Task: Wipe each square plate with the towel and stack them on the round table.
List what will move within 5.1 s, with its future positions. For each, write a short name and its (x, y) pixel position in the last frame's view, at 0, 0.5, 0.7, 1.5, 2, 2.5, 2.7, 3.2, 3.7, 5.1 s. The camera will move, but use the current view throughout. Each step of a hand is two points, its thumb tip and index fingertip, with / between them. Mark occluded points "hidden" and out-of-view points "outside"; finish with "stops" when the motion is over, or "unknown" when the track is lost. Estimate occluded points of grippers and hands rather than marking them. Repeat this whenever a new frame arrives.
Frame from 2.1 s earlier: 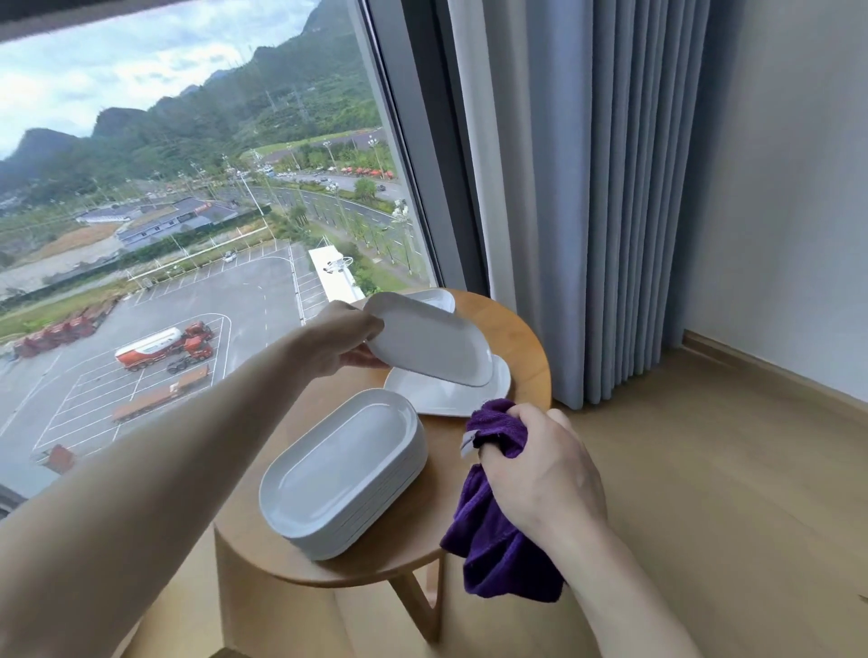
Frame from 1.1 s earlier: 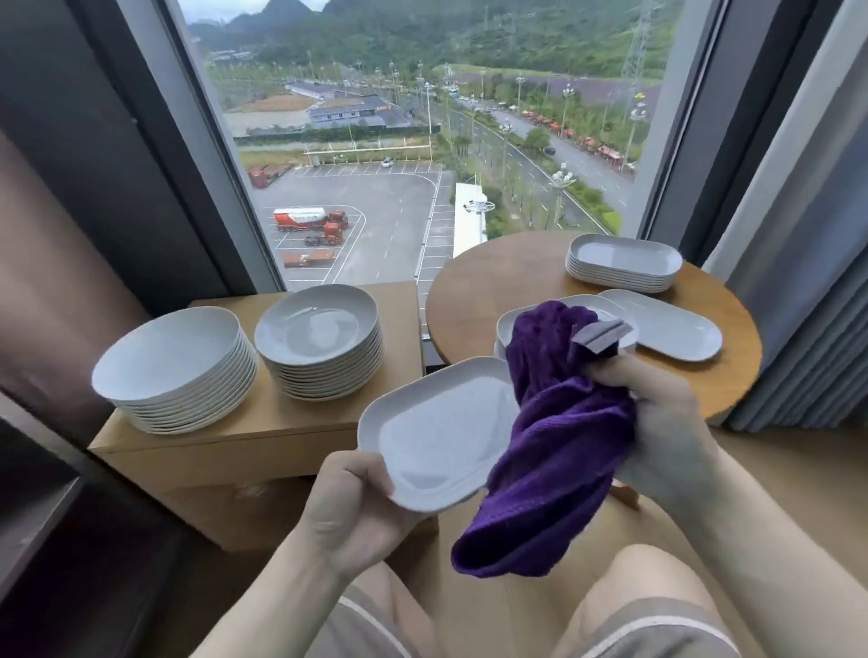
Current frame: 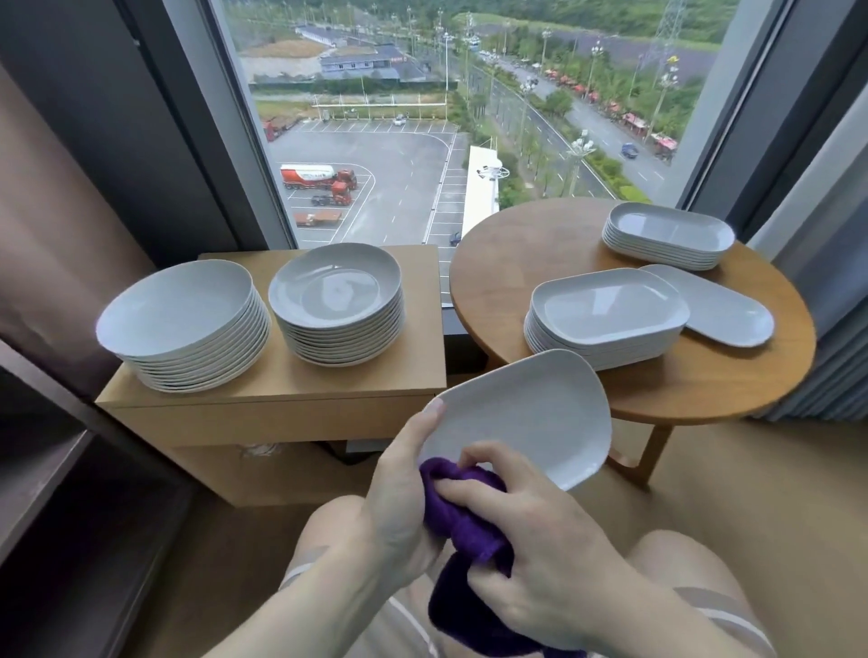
purple towel: (469, 543) (573, 522) (577, 522) (525, 563) (539, 554) (517, 599) (542, 573) (482, 629) (552, 566) (500, 611)
white oblong plate: (515, 427) (499, 438) (515, 453) (513, 466) (484, 435) (561, 461) (519, 479) (515, 456) (510, 482) (541, 459)
left hand: (458, 411)/(506, 436) (412, 390)/(471, 403) (445, 406)/(497, 421) (459, 421)/(502, 433) (411, 398)/(464, 402) (472, 437)/(522, 465) (461, 432)/(505, 447) (450, 411)/(485, 431) (472, 425)/(506, 440) (472, 439)/(522, 465)
right hand: (473, 558)/(430, 490) (554, 452)/(545, 416) (558, 446)/(554, 412) (518, 481)/(511, 420) (519, 487)/(515, 459) (488, 516)/(465, 468) (521, 471)/(509, 425) (462, 548)/(468, 514) (528, 476)/(538, 453) (472, 515)/(471, 494)

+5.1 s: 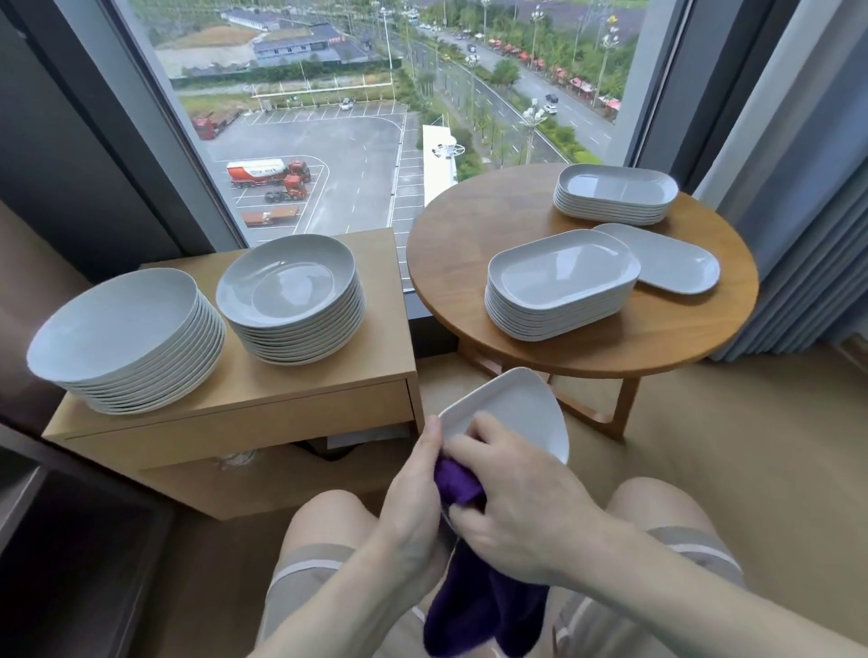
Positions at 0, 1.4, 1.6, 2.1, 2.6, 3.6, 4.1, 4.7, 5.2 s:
purple towel: (481, 581) (582, 398) (636, 371) (674, 387) (722, 372) (736, 363) (671, 361) (507, 469) (517, 530)
white oblong plate: (505, 427) (593, 252) (562, 249) (574, 265) (565, 265) stops
white oblong plate: (665, 261) (665, 261) (665, 261) (665, 261) (665, 261) (688, 231) (584, 237) (452, 409) (455, 418)
left hand: (439, 417)/(492, 436) (507, 216)/(525, 238) (494, 202)/(488, 221) (514, 246)/(476, 264) (620, 212)/(611, 219) (646, 200)/(654, 194) (523, 264)/(551, 224) (443, 476)/(465, 404) unknown
right hand: (445, 493)/(443, 472) (573, 321)/(571, 283) (643, 296)/(643, 266) (686, 315)/(684, 297) (754, 294)/(755, 277) (775, 285)/(770, 277) (687, 274)/(689, 236) (491, 407)/(488, 338) (490, 442)/(478, 378)

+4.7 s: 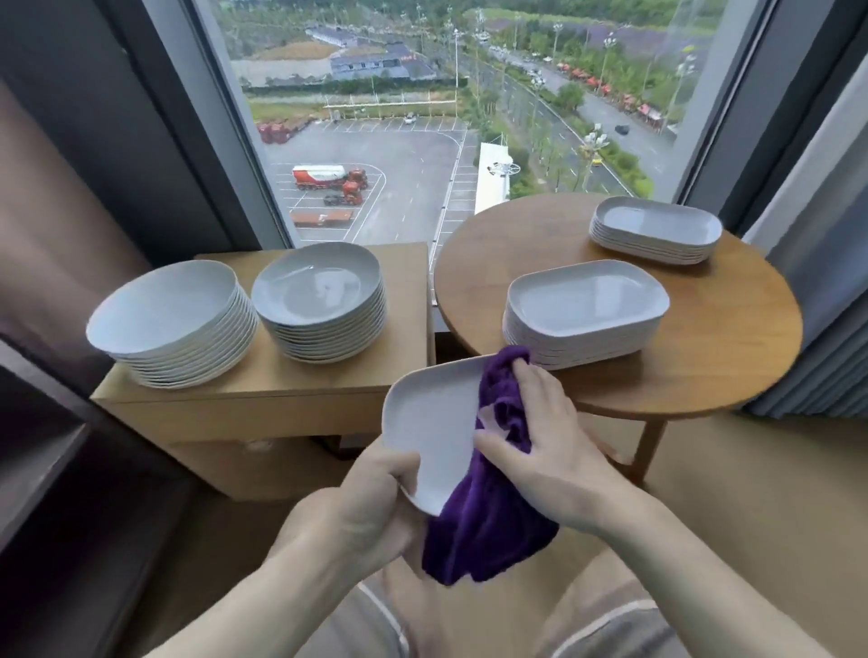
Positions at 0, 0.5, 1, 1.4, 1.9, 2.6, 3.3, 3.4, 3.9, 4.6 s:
purple towel: (491, 495) (493, 559) (465, 633) (550, 562) (516, 572) (507, 573) (495, 622) (483, 635) (526, 535) (483, 606)
white oblong plate: (448, 427) (451, 437) (455, 446) (452, 443) (464, 481) (468, 482) (474, 449) (488, 459) (470, 457) (506, 454)
right hand: (481, 431)/(492, 363) (479, 466)/(477, 401) (426, 548)/(404, 498) (513, 464)/(508, 436) (471, 470)/(474, 422) (478, 464)/(475, 427) (440, 522)/(453, 509) (432, 535)/(441, 522) (509, 440)/(513, 414) (434, 516)/(437, 480)

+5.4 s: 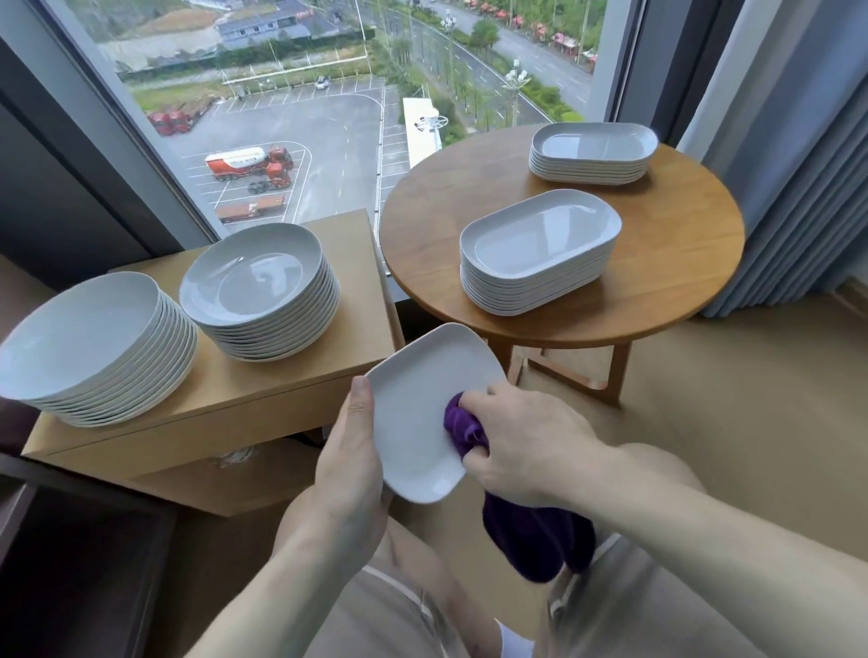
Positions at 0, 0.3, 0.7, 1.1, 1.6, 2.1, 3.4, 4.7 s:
purple towel: (526, 522) (483, 576) (528, 517) (535, 533) (540, 454) (628, 339) (677, 298) (664, 308)
white oblong plate: (431, 411) (496, 413) (456, 450) (446, 422) (475, 367) (555, 219) (558, 201) (453, 188)
tall stack of white oblong plates: (538, 265) (538, 265) (538, 265) (538, 265) (538, 265) (538, 265) (543, 247) (448, 222)
left hand: (363, 372)/(398, 369) (413, 402)/(467, 441) (433, 404)/(458, 398) (397, 396)/(420, 383) (408, 348)/(446, 347) (474, 185)/(484, 201) (626, 268)/(654, 206) (588, 183)/(567, 169)
right hand: (466, 441)/(473, 423) (416, 490)/(415, 454) (478, 411)/(490, 395) (476, 450)/(484, 436) (502, 374)/(508, 353) (642, 268)/(655, 273) (696, 234)/(707, 239) (674, 256)/(680, 256)

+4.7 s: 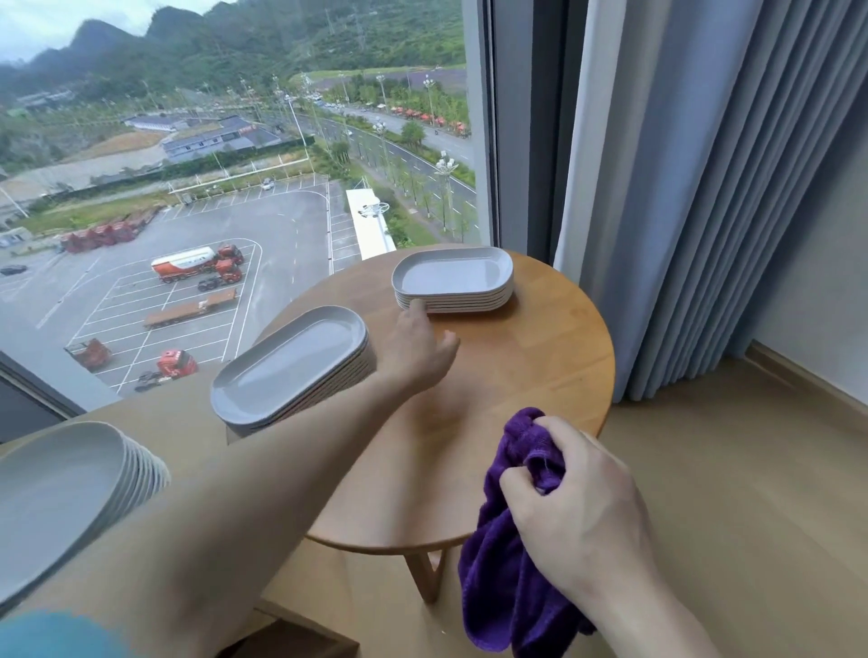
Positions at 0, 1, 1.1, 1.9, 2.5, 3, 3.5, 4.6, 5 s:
purple towel: (510, 549) (517, 531) (514, 534) (550, 585) (538, 595) (535, 583) (490, 617) outside outside
white oblong plate: (452, 271) (451, 287) (453, 302) (493, 397) (478, 412) (465, 414) (406, 453) outside outside
short stack of white oblong plates: (453, 289) (452, 305) (455, 322) (482, 412) (508, 391) stops
left hand: (447, 331)/(427, 314) (440, 310)/(418, 319) (440, 326)/(417, 336) (431, 399)/(385, 401) (393, 439)/(389, 442) (392, 450)/(386, 449) (349, 487)/(353, 469) outside outside
right hand: (515, 467)/(523, 465) (522, 461)/(534, 435) (519, 463)/(528, 445) (532, 471)/(551, 480) (512, 485)/(528, 475) (508, 483)/(521, 454) (467, 515)/(462, 492) outside/(272, 643) outside

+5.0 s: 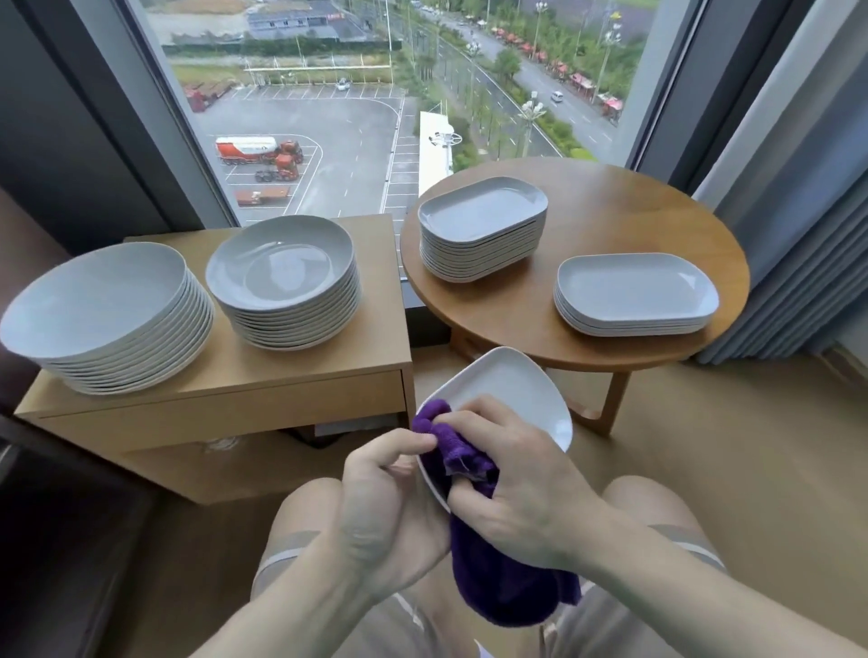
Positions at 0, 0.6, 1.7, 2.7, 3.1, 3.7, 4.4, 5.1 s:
purple towel: (495, 556) (559, 515) (539, 551) (503, 584) (555, 547) (535, 567) (574, 499) (533, 577)
white oblong plate: (505, 407) (457, 414) (465, 406) (508, 425) (463, 417) (505, 462) (466, 436) (518, 433)
left hand: (453, 444)/(481, 440) (381, 377)/(447, 387) (392, 372)/(450, 388) (427, 392)/(477, 438) (388, 361)/(435, 382) (430, 407)/(480, 454) (393, 373)/(452, 401) (434, 406)/(475, 453)
right hand: (452, 477)/(421, 435) (510, 426)/(515, 422) (480, 465)/(485, 451) (447, 503)/(439, 475) (492, 464)/(498, 455) (454, 491)/(454, 464) (523, 428)/(530, 427) (457, 507)/(463, 485)

